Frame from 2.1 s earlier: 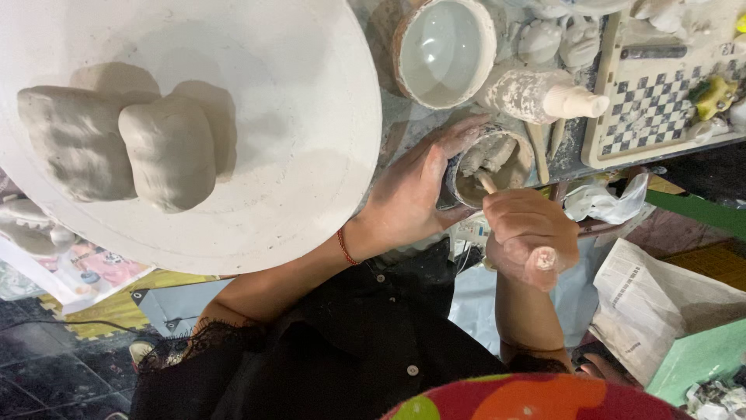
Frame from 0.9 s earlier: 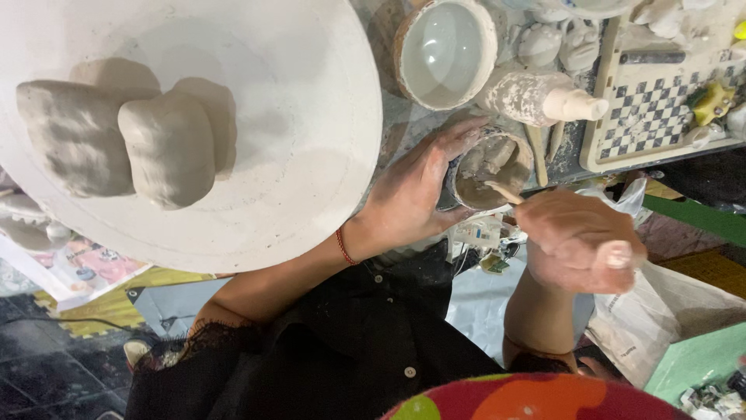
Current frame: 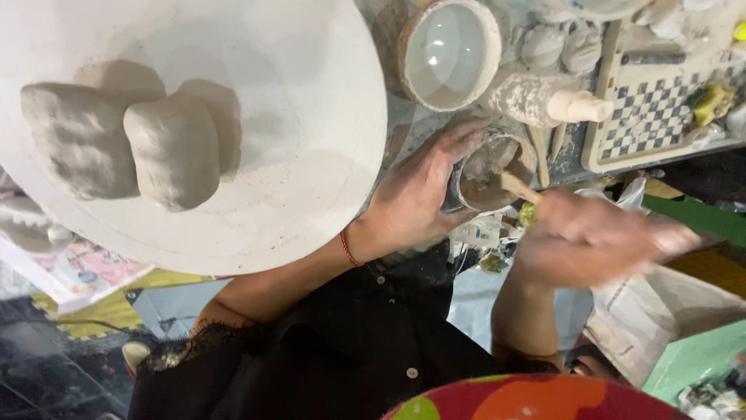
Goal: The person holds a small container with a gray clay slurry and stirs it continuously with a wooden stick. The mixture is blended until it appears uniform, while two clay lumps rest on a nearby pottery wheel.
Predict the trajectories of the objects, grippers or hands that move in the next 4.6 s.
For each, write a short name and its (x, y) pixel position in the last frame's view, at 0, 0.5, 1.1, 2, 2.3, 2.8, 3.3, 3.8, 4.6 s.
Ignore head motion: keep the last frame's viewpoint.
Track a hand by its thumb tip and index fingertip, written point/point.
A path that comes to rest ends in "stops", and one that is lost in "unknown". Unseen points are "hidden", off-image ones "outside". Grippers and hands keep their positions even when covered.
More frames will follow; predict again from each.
wooden stirring stick: (523, 191) (500, 185) (506, 189) (504, 195) (485, 185) (503, 188) (479, 187) (526, 178) (554, 190)
left hand: (480, 213)/(473, 135) (483, 213)/(480, 135) (484, 214)/(475, 129) (480, 211)/(476, 130) (472, 211)/(474, 135) (479, 209)/(474, 135) (482, 209)/(463, 122) (477, 208)/(481, 132) (478, 205)/(481, 131)
right hand: (652, 258)/(644, 231) (622, 255)/(558, 243) (563, 274)/(536, 261) (529, 279)/(517, 274) (471, 245)/(471, 245) (647, 235)/(578, 240) (511, 251)/(497, 259) (555, 228)/(541, 242) (600, 155)/(558, 188)

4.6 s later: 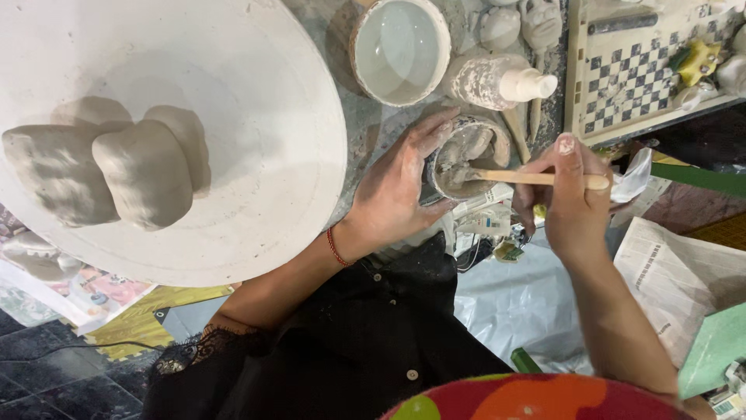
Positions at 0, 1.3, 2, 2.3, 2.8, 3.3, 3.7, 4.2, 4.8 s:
wooden stirring stick: (530, 178) (488, 194) (496, 167) (493, 165) (493, 194) (503, 186) (503, 185) (500, 198) (495, 186)
small container of gray clay slurry: (467, 160) (470, 164) (471, 168) (470, 173) (469, 177) (470, 171) (471, 165) stops
left hand: (462, 202)/(445, 131) (456, 210)/(453, 125) (457, 205)/(457, 126) (456, 206)/(459, 132) (457, 208)/(464, 139) (454, 209)/(466, 127) stops
right hand: (569, 139)/(535, 177) (504, 207)/(510, 207) (521, 201)/(515, 177) (505, 187)/(517, 176) (494, 205)/(498, 195) (508, 209)/(514, 200) (509, 208)/(518, 197) (511, 234)/(517, 223) (506, 230)/(514, 221)

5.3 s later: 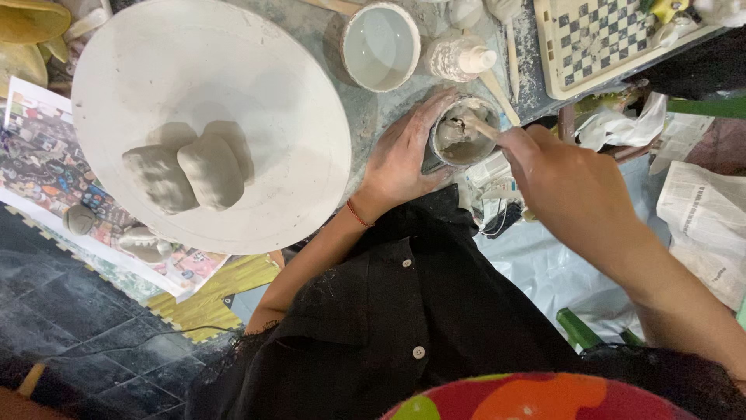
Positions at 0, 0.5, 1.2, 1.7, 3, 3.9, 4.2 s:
wooden stirring stick: (488, 132) (487, 145) (498, 137) (478, 132) (482, 138) (491, 149) (491, 149)
right hand: (510, 159)/(513, 147) (505, 169)/(512, 156) (508, 157)/(519, 151) (488, 150)/(495, 145) (488, 151)/(493, 145) (498, 158)/(505, 156) (507, 162)/(512, 158)

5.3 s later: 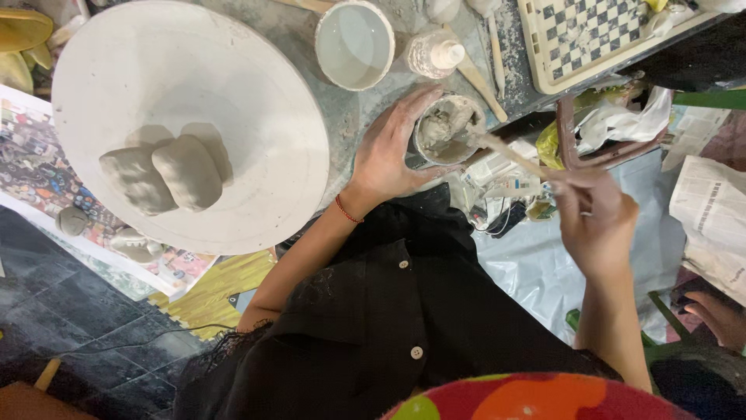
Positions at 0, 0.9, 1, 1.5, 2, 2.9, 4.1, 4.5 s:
wooden stirring stick: (519, 159) (471, 149) (471, 150) (471, 169) (481, 155) (477, 161) (481, 168) (471, 149)
right hand: (556, 178)/(561, 172) (485, 177)/(496, 165) (482, 180)/(490, 162) (508, 200)/(488, 177) (496, 175)/(501, 167) (495, 183)/(500, 172) (505, 190)/(503, 178) (496, 183)/(489, 169)

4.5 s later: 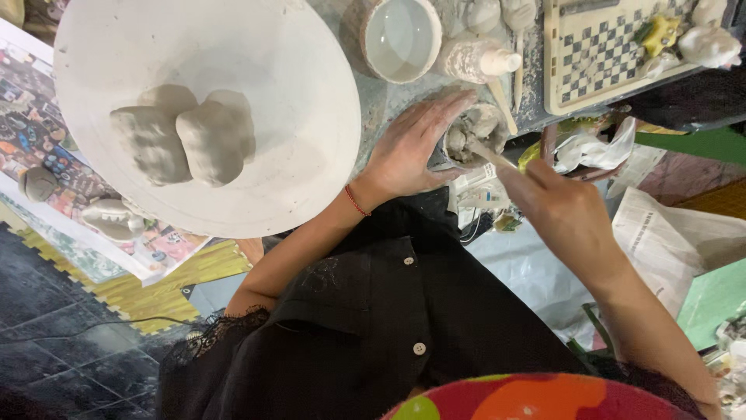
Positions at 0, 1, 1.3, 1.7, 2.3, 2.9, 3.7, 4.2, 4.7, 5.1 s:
wooden stirring stick: (493, 157) (498, 166) (474, 159) (497, 167) (501, 168) (479, 147) (506, 160) (473, 169) (512, 166) (482, 169)
right hand: (512, 192)/(509, 179) (512, 183)/(518, 174) (484, 184)/(487, 172) (516, 184)/(525, 177) (512, 187)/(521, 180) (493, 171)/(492, 154) (525, 181)/(527, 169) (499, 203)/(489, 182) (530, 183)/(537, 170) (500, 210)/(494, 184)

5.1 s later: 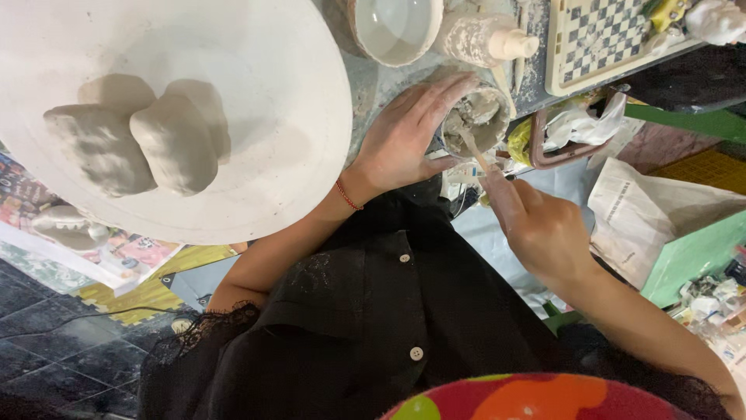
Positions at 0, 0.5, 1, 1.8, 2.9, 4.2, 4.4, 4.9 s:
wooden stirring stick: (480, 159) (476, 160) (472, 156) (498, 159) (475, 127) (473, 134) (469, 131) (474, 150)
right hand: (499, 202)/(494, 176) (497, 207)/(483, 173) (501, 183)/(502, 173) (506, 177)/(519, 185) (512, 155)/(504, 139) (506, 165)/(503, 152) (508, 155)/(503, 143) (500, 185)/(501, 172)

